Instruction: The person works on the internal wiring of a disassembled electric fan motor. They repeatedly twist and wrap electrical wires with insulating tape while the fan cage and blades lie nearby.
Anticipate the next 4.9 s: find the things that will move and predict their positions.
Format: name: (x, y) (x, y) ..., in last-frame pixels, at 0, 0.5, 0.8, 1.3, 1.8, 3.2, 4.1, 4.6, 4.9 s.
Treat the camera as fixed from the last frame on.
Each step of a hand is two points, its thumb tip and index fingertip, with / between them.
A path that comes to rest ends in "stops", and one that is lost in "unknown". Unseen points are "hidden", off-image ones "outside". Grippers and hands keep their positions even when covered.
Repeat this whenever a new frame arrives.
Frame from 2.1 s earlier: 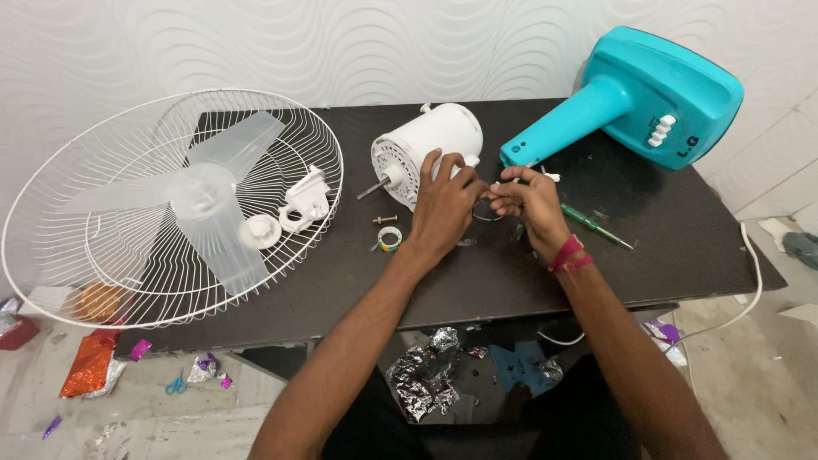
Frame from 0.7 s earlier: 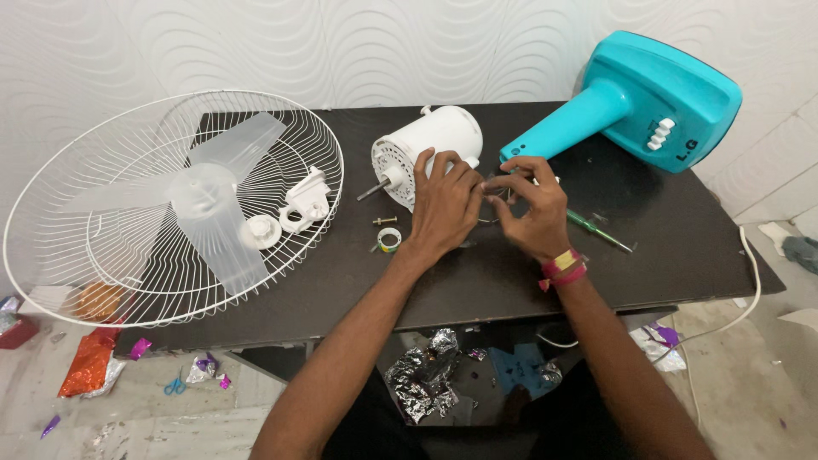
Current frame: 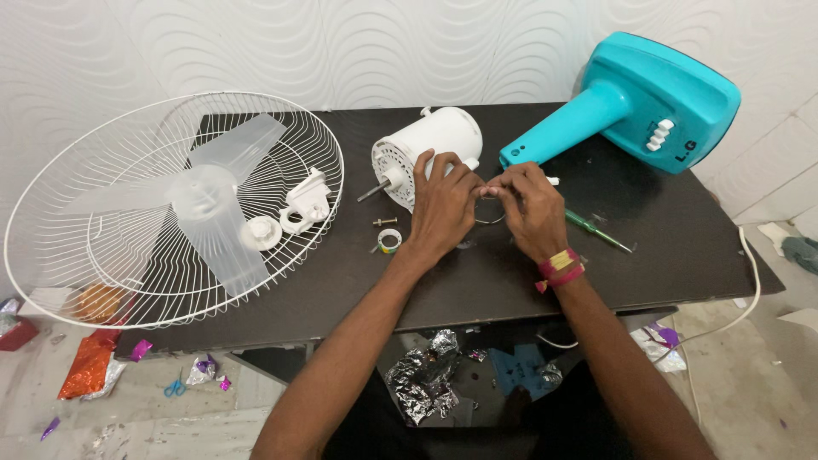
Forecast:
right hand: (493, 185)/(494, 183) (494, 190)/(495, 195) (494, 191)/(489, 202) (494, 191)/(495, 179) (491, 189)/(496, 183) (490, 189)/(495, 192) (489, 187)/(488, 180) (488, 190)/(490, 184) (487, 188)/(493, 189)

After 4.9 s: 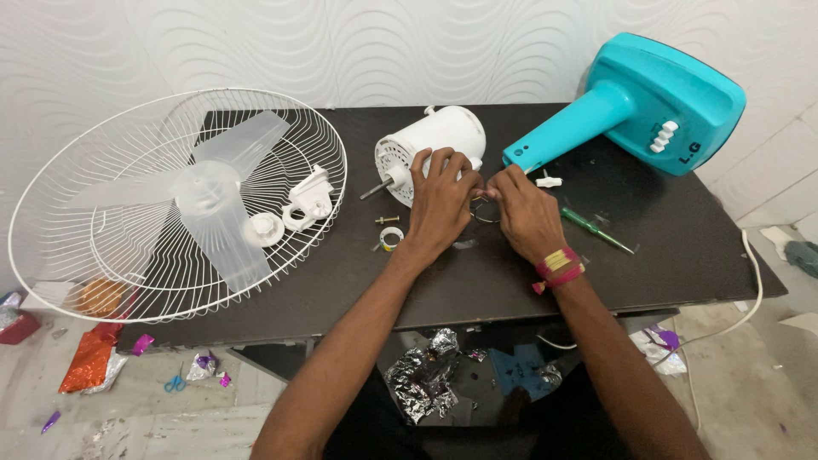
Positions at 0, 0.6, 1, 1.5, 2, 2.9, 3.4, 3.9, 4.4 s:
small piece of clear tape: (487, 191) (490, 188) (485, 192) (483, 187) (489, 195) (481, 187) (488, 163) stops
left hand: (481, 189)/(479, 185) (481, 189)/(478, 183) (481, 191)/(479, 184) (472, 196)/(478, 180) (476, 203)/(462, 211) (464, 214)/(468, 204) (481, 193)/(485, 183) (480, 190)/(481, 184) (484, 194)/(485, 190)
right hand: (491, 188)/(496, 189) (507, 179)/(504, 179) (489, 193)/(493, 186) (496, 184)/(496, 182) (505, 185)/(500, 185) (495, 187)/(493, 179) (491, 167)/(492, 158) (512, 170)/(512, 160) (495, 190)/(500, 182)

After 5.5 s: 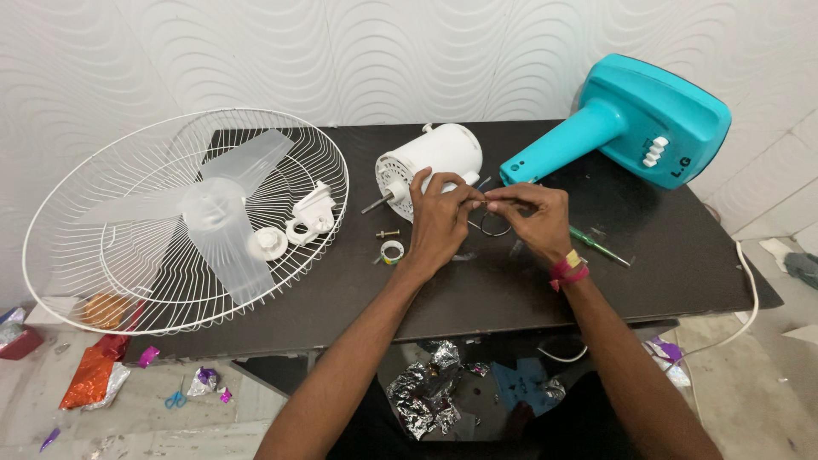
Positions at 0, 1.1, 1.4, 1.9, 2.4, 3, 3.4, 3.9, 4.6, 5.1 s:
small piece of clear tape: (516, 247) (516, 247) (516, 247) (516, 247) (516, 247) (516, 247) (518, 244) (521, 247) (498, 209) (482, 187)
left hand: (473, 202)/(483, 198) (489, 209)/(483, 199) (486, 207)/(480, 199) (462, 222)/(481, 185) (485, 203)/(481, 186) (471, 205)/(489, 193) (467, 207)/(490, 197) (482, 206)/(484, 206) (480, 201)/(483, 196) (470, 188)/(473, 185)
right hand: (491, 203)/(491, 191) (488, 194)/(492, 196) (491, 192)/(495, 194) (503, 181)/(497, 188) (495, 187)/(494, 192) (537, 182)/(529, 187) (525, 240)/(530, 232) (524, 248)/(529, 248) (507, 210)/(514, 200) (493, 191)/(502, 186)

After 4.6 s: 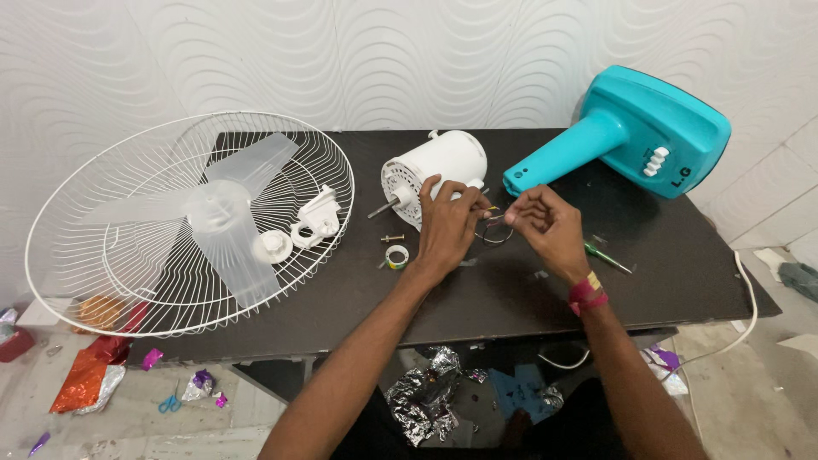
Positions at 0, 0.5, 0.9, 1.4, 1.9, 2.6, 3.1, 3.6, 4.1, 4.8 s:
small piece of clear tape: (502, 217) (487, 195) (487, 195) (488, 196) (489, 198) (488, 197) (488, 197) (495, 198) (498, 204) (496, 197)
right hand: (509, 218)/(516, 208) (496, 199)/(505, 194) (494, 205)/(505, 199) (492, 198)/(499, 192) (491, 204)/(497, 196) (494, 202)/(504, 195) (490, 198)/(499, 195) (493, 197)/(507, 181) (515, 192)/(515, 186) (498, 203)/(492, 202)

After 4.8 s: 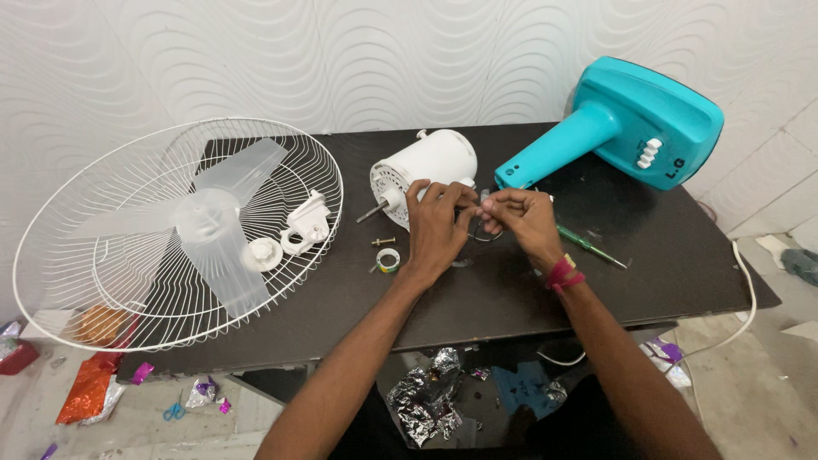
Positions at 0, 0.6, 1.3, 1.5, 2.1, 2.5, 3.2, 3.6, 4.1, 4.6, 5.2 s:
right hand: (487, 202)/(482, 202) (488, 203)/(482, 200) (486, 204)/(485, 202) (488, 206)/(486, 204) (483, 209)/(487, 203) (482, 213)/(489, 195) (482, 208)/(484, 200) (488, 203)/(491, 200) (491, 203)/(503, 179) (491, 203)/(493, 201) (486, 206)/(486, 204)

